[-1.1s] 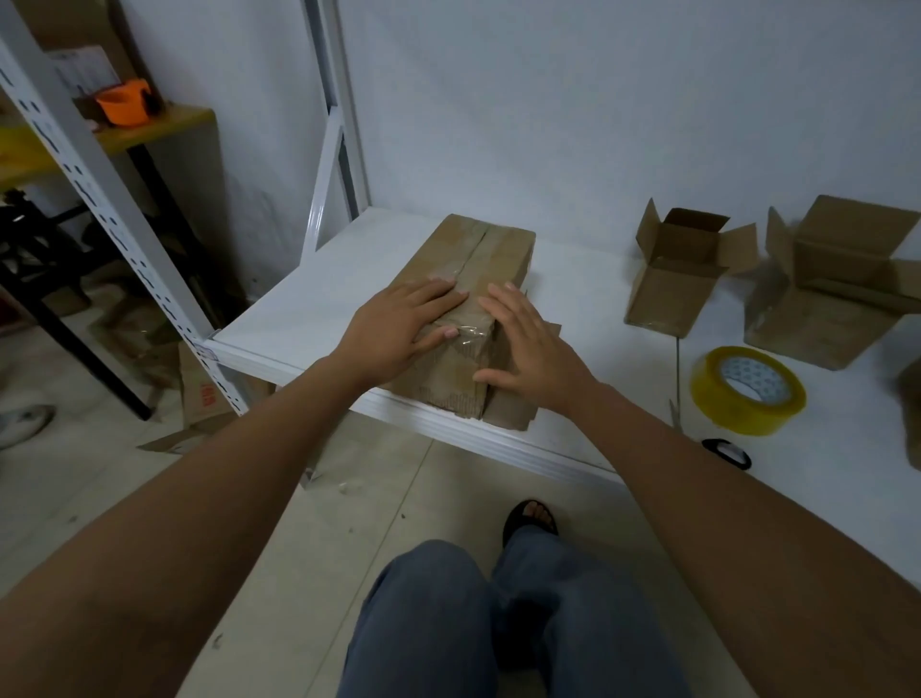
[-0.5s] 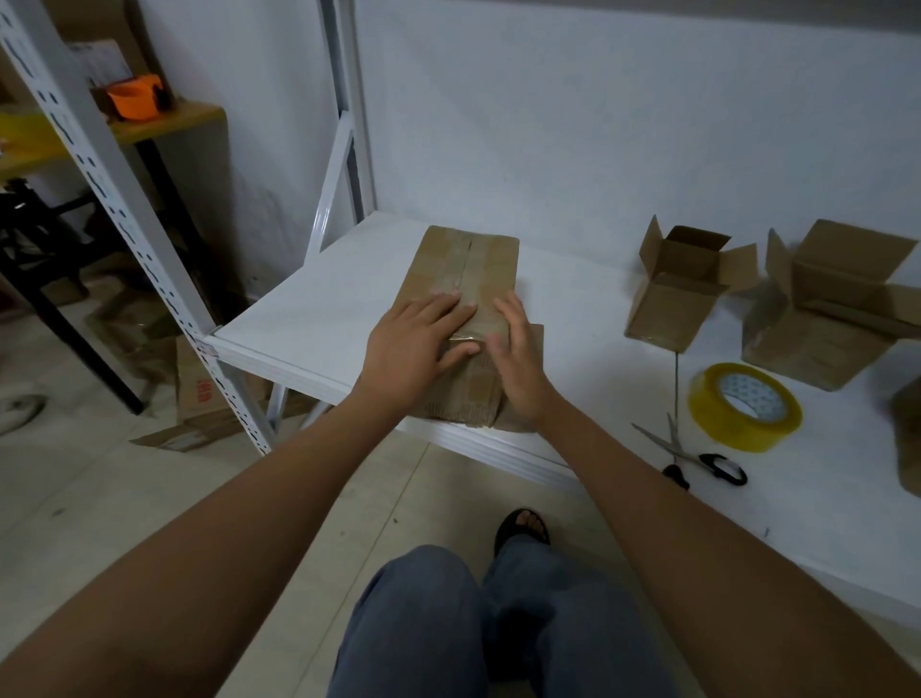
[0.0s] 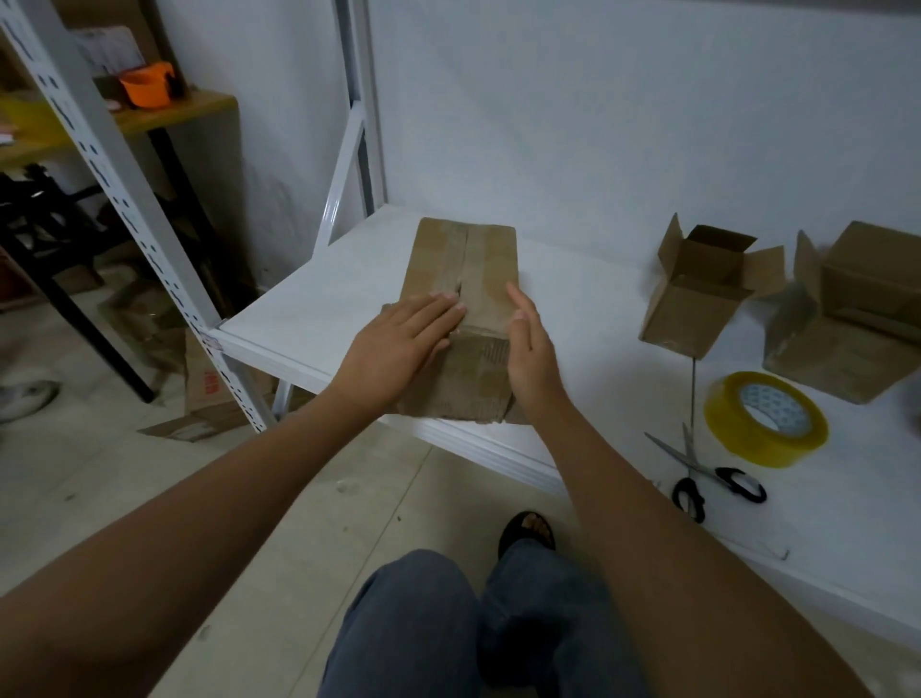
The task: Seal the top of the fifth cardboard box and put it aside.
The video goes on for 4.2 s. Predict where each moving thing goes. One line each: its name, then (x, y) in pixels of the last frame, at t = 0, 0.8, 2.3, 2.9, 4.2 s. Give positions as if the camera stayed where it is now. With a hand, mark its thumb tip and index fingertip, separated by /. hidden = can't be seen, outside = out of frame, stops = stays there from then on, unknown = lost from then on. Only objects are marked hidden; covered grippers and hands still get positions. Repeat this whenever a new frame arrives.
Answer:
long taped cardboard box: (460, 317) (479, 314) (427, 328) (428, 336) (436, 330)
left hand: (449, 334)/(456, 304) (430, 314)/(418, 301) (416, 412)/(407, 385) (379, 310)/(398, 281) (416, 321)/(371, 243)
right hand: (517, 310)/(507, 284) (549, 287)/(534, 286) (481, 374)/(498, 323) (431, 330)/(436, 294) (478, 352)/(486, 306)

